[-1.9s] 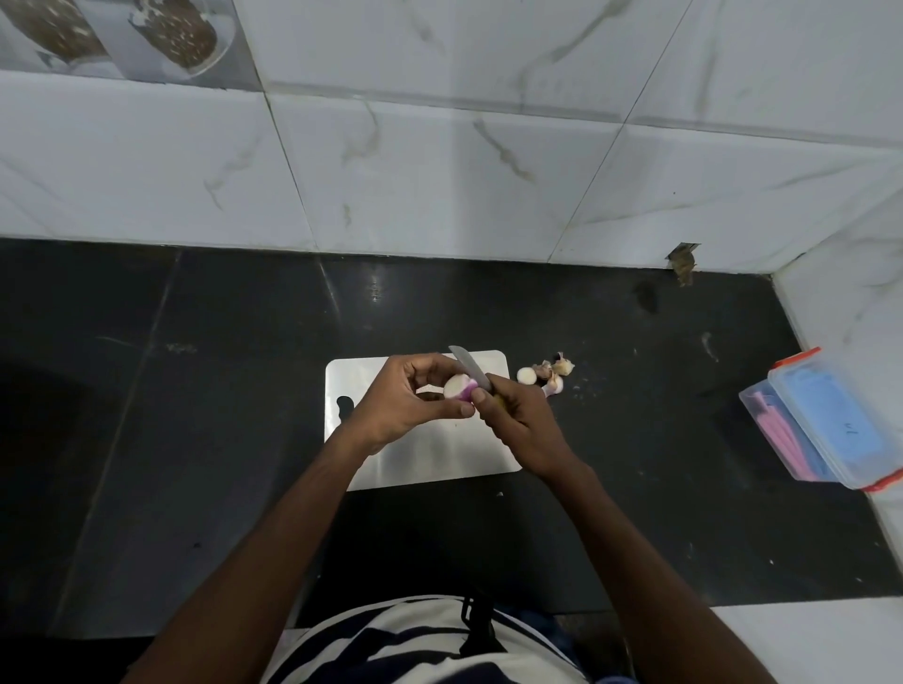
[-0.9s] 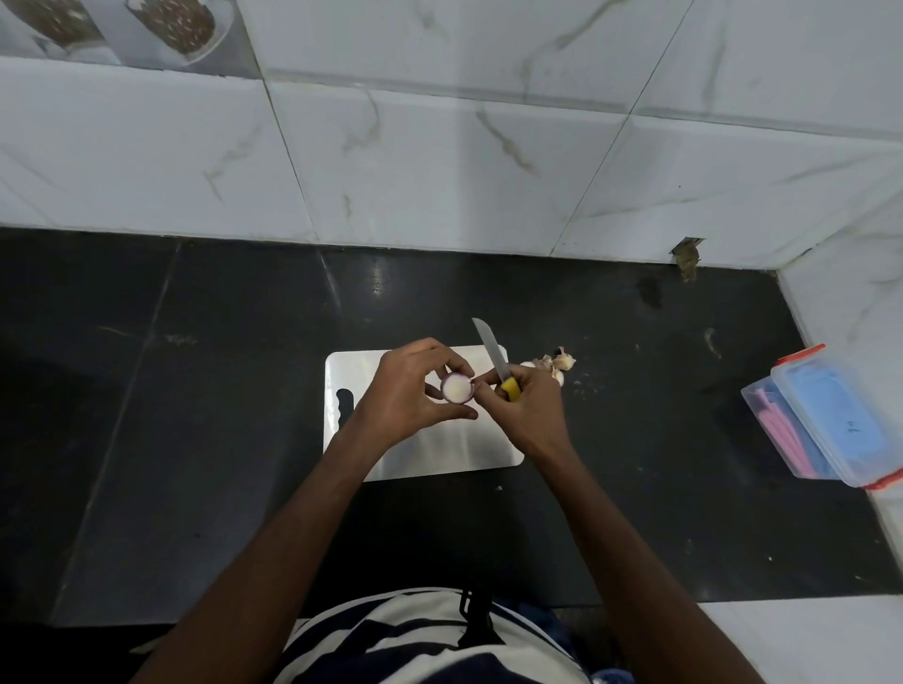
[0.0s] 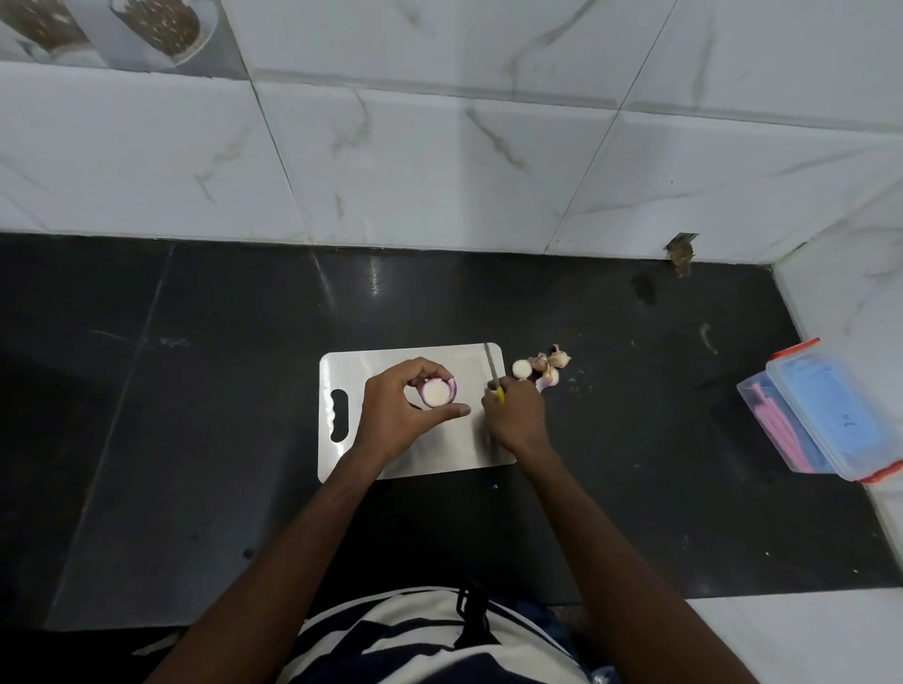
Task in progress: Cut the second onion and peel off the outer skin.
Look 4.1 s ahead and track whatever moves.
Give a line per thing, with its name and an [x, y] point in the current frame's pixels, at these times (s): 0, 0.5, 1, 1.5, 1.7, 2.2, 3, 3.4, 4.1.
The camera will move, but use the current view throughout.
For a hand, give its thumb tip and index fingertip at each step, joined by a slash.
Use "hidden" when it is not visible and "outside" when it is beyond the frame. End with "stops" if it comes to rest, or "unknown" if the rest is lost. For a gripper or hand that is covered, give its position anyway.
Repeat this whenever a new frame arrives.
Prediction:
small red onion: [437, 392] [431, 393] [435, 398] [441, 408] [442, 409] [447, 387] [454, 388] [450, 385] [442, 390]
yellow-handled knife: [498, 388] [453, 375] stops
left hand: [470, 406]/[448, 382] [462, 403]/[439, 381] [460, 414]/[440, 385] [465, 423]/[449, 395] [464, 425]/[453, 393] [450, 383]/[449, 373] [449, 382]/[454, 361] [437, 383]/[447, 366] [435, 383]/[434, 366]
right hand: [491, 393]/[489, 396] [461, 369]/[455, 381] [459, 388]/[453, 393] [464, 406]/[458, 402] [463, 410]/[462, 410] [464, 375]/[468, 378] [472, 374]/[474, 369] [467, 380]/[462, 378] [485, 391]/[482, 388]

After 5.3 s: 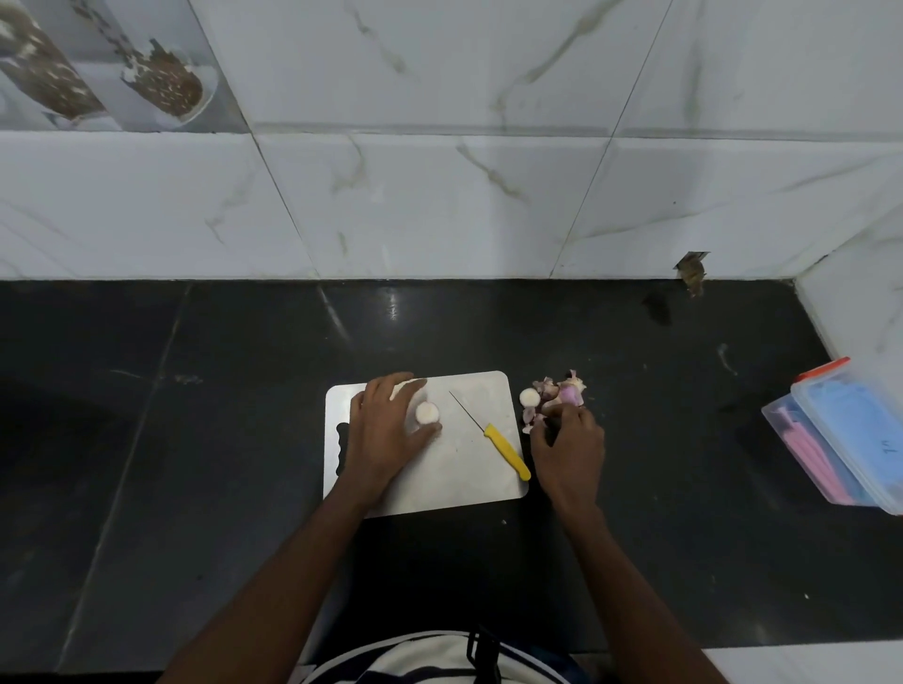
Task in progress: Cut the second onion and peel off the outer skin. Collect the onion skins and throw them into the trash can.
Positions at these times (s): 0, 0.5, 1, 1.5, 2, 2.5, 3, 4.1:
small red onion: [427, 413] [427, 415] [430, 424] [447, 428] stops
pile of onion skins: [555, 395] [554, 403] [554, 403] [554, 403] [549, 404] [540, 404] [543, 403] [576, 481]
left hand: [437, 423]/[421, 382] [399, 431]/[398, 402] [407, 434]/[400, 414] [423, 441]/[402, 388] [525, 442]/[513, 392] [537, 422]/[528, 388] [531, 405]/[529, 407] [566, 473]/[572, 469]
right hand: [541, 421]/[547, 417] [481, 448]/[482, 426] [440, 428]/[428, 417] [459, 441]/[465, 408] [556, 423]/[580, 364] [543, 420]/[543, 388] [539, 405]/[549, 400] [571, 478]/[577, 490]

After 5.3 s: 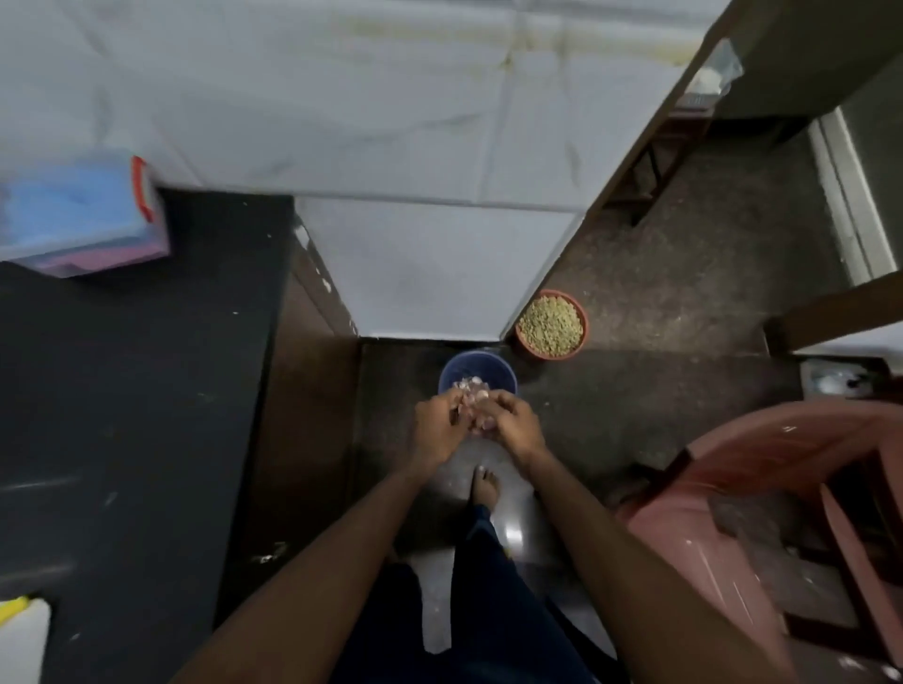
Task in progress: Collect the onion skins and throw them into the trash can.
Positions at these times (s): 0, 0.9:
pile of onion skins: [474, 405] [496, 365]
left hand: [468, 409]/[469, 403] [486, 380]/[484, 375]
right hand: [479, 403]/[475, 405] [518, 380]/[510, 382]

